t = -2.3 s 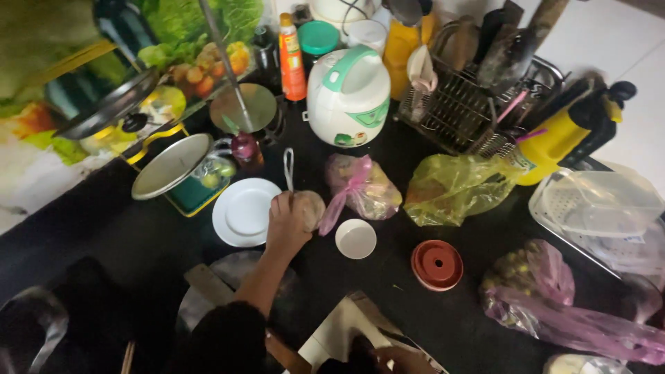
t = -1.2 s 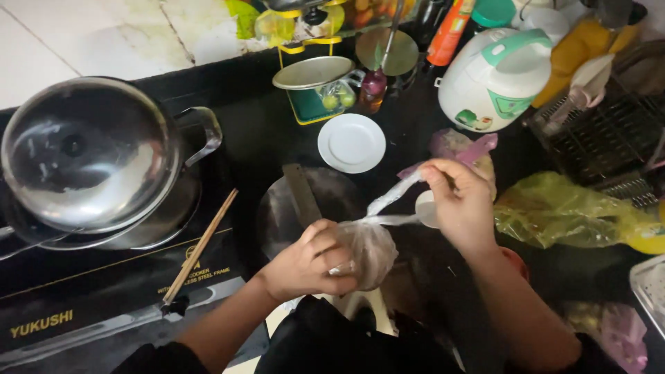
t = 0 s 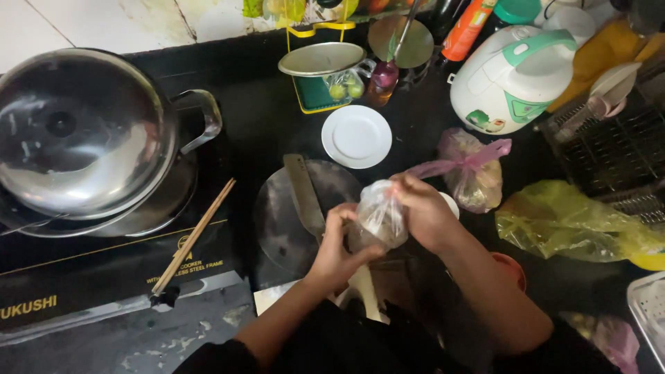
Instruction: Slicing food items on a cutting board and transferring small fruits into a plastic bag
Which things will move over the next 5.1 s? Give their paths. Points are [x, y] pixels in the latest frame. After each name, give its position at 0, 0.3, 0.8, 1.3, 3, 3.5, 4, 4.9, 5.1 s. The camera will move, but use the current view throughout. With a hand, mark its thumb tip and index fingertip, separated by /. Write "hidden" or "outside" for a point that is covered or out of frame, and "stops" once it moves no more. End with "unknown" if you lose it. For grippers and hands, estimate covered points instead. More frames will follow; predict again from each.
clear plastic bag of pork sausage: [378, 218] [382, 200] [398, 179] [394, 185] [401, 182] stops
cleaver with wooden handle: [306, 203] [306, 203] [306, 203] [306, 203] hidden hidden hidden [458, 261] [471, 252]
left hand: [388, 249]/[359, 218] [366, 216]/[362, 204] [376, 195]/[375, 186] [388, 188]/[385, 187] [314, 263]/[327, 267] [316, 277]/[327, 282] [377, 189]/[390, 190] [375, 204]/[398, 180] [380, 207]/[396, 174]
right hand: [395, 188]/[390, 184] [418, 169]/[417, 166] [441, 168]/[439, 168] [408, 187]/[408, 188] unknown

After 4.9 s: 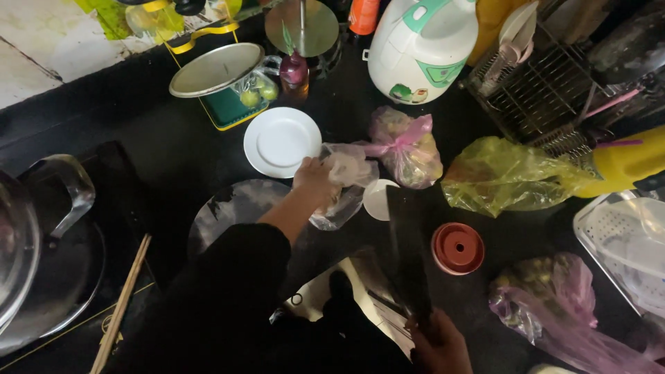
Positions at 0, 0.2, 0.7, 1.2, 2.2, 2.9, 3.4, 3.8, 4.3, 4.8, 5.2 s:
cleaver with wooden handle: [409, 255] [417, 245] [400, 232] [290, 236] [253, 263] [244, 255] [241, 258] [252, 246] [257, 262] [254, 250] [246, 261]
pork sausage piece: hidden hidden [318, 175] [247, 247] [246, 248] [246, 248] [247, 247] [247, 253] [242, 250] [237, 247] [242, 239]
left hand: [320, 211]/[337, 178] [324, 214]/[333, 173] [342, 190]/[304, 166] [274, 256]/[227, 244] [260, 265]/[230, 242] [257, 266]/[231, 243] [259, 267]/[228, 244] [270, 269]/[228, 238] [240, 278]/[220, 240] [251, 267]/[227, 240] [248, 251]/[234, 242]
right hand: [413, 329]/[413, 321] [412, 316]/[416, 319] [405, 303]/[411, 303] [338, 285]/[338, 264] [315, 301]/[330, 298] [293, 287]/[304, 285] [293, 286]/[307, 287] [303, 286]/[320, 287] [314, 298]/[331, 298] [304, 285]/[307, 269] [307, 295]/[306, 278]

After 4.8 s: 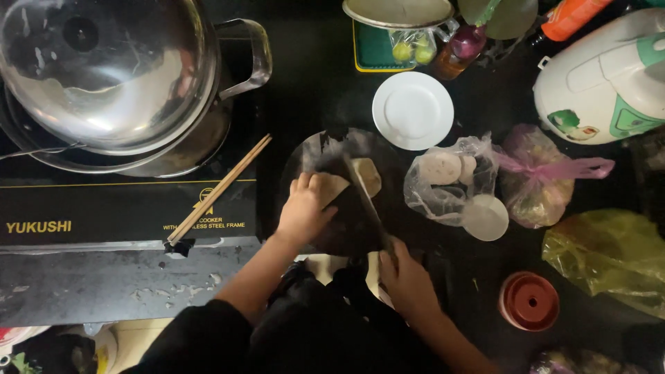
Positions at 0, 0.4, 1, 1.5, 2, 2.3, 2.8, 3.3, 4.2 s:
cleaver with wooden handle: [367, 203] [365, 212] [353, 196] [358, 211] [353, 203] [356, 214] [345, 200] [353, 217] [348, 220]
pork sausage piece: [329, 188] [337, 183] [331, 184] [333, 180] [330, 184] [342, 169] [344, 174] [345, 185] [344, 190]
left hand: [333, 213]/[325, 177] [336, 196]/[329, 182] [335, 190]/[330, 183] [330, 199]/[327, 186] [332, 192]/[332, 192] [327, 196]/[325, 191] [333, 197]/[327, 192] [326, 204]/[321, 196] [323, 204]/[321, 201]
right hand: [383, 256]/[386, 243] [389, 268]/[387, 250] [372, 238]/[376, 229] [379, 264]/[380, 251] [374, 250]/[375, 248] [382, 268]/[381, 255] [364, 243]/[370, 233] [379, 268]/[377, 253] [378, 266]/[376, 256]

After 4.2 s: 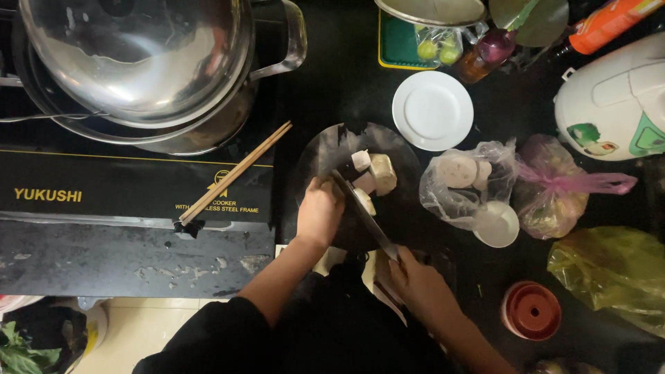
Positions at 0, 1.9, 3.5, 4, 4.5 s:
cleaver with wooden handle: [363, 215] [373, 205] hidden [382, 240] [424, 257]
pork sausage piece: [359, 185] [372, 177] hidden [362, 176] [367, 185]
right hand: [390, 264]/[388, 253] [390, 244]/[389, 239] unknown

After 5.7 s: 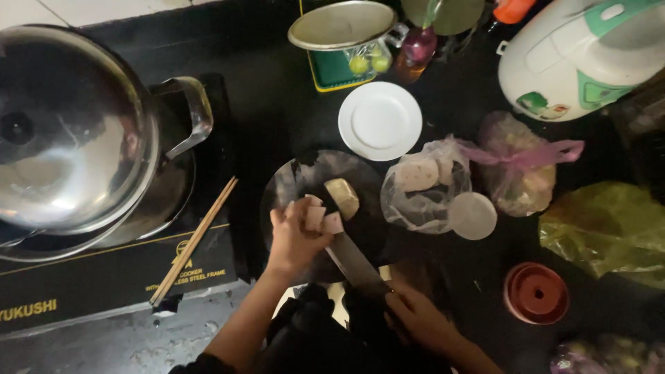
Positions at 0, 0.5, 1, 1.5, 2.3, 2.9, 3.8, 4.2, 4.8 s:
cleaver with wooden handle: [353, 262] [387, 174] [413, 169] [423, 188] [353, 230] [347, 230] [339, 222] [344, 240] [339, 218]
pork sausage piece: [320, 217] [368, 120] [386, 112] [379, 115] stops
pork sausage half: [342, 197] [342, 197] [342, 197] [342, 197] [319, 213] [322, 207] [317, 212] [325, 214] [325, 208]
left hand: [327, 235]/[310, 199] [381, 137]/[362, 107] [378, 124]/[371, 99] [347, 143]/[351, 113] [330, 228]/[311, 198] [324, 216]/[320, 205] [323, 217]/[314, 213] [316, 216]/[313, 213] [318, 220]/[313, 209]
right hand: [387, 295]/[378, 295] [408, 204]/[400, 215] [435, 210]/[425, 228] [443, 253]/[438, 246] [383, 292]/[382, 269] [366, 268]/[372, 254] [362, 267]/[367, 252] [367, 287]/[368, 276] [370, 262]/[374, 264]

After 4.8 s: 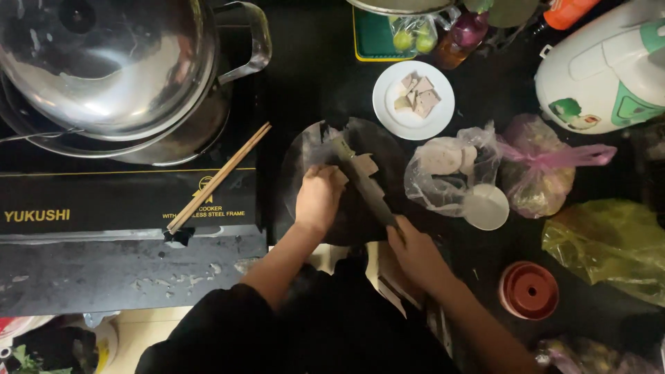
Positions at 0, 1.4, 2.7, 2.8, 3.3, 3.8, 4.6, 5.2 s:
cleaver with wooden handle: [365, 185] [356, 199] [346, 199] [349, 196] [364, 189] [379, 215] [398, 221] [414, 168]
pork sausage half: [351, 173] [354, 176] [356, 182] [358, 178] [355, 178] [360, 175] [368, 174] [402, 126]
left hand: [341, 185]/[337, 173] [333, 190]/[332, 187] [327, 178]/[327, 181] [328, 176]/[329, 183] [327, 189]/[329, 176] [353, 188]/[345, 175] [367, 207]/[366, 148] [390, 147]/[390, 102]
right hand: [388, 232]/[391, 235] [380, 244]/[381, 244] [369, 239]/[372, 239] [372, 235]/[377, 233] [399, 243]/[397, 217] [405, 262]/[400, 241] [421, 269]/[416, 268] [423, 203]/[420, 218]

